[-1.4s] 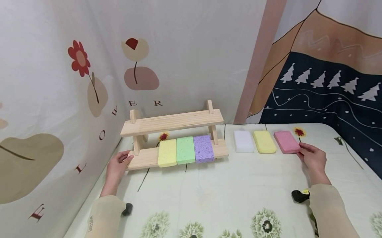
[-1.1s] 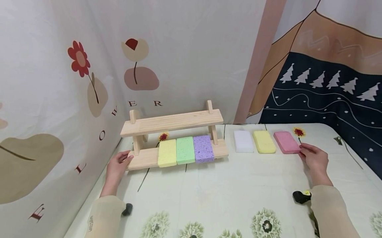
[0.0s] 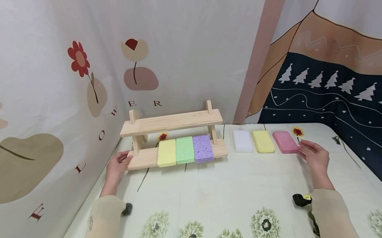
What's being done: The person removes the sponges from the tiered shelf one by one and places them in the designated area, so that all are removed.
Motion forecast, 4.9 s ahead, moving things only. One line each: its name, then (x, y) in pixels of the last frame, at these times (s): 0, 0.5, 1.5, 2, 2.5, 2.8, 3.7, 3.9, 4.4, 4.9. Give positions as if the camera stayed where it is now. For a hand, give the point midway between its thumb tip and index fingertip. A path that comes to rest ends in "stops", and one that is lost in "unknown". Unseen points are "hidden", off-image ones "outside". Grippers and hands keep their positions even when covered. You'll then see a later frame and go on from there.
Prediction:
right hand: (296, 143) (286, 141) (260, 141) (242, 143) (227, 146) (218, 149) (206, 153) (206, 153) (208, 153) (215, 154)

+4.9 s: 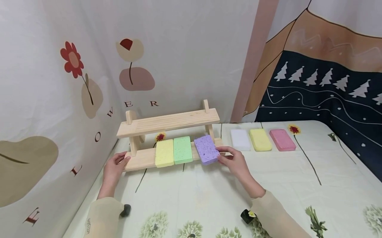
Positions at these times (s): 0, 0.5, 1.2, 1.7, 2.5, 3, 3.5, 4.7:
purple sponge: (207, 149) (214, 152) (231, 153) (241, 155) (247, 161) stops
right hand: (212, 153) (221, 155) (238, 157) (248, 160) (253, 166) (254, 169) (254, 169) (238, 155)

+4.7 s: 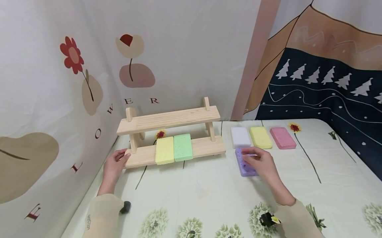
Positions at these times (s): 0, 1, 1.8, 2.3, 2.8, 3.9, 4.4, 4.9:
green sponge: (183, 147) (183, 147) (183, 147) (183, 147) (188, 148) (221, 150) (240, 150) (253, 151)
right hand: (238, 153) (201, 148) (186, 153) (186, 152) (193, 152) (230, 154) (248, 154) (261, 156)

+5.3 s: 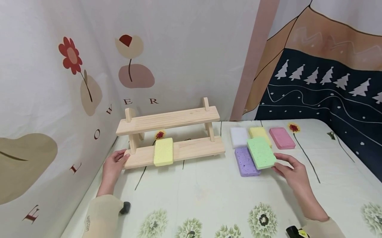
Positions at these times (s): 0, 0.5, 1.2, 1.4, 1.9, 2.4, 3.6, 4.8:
green sponge: (261, 153) (272, 153) (271, 160) stops
right hand: (269, 159) (278, 161) (279, 166) (280, 167) (281, 168) (282, 164) (229, 150) (166, 153)

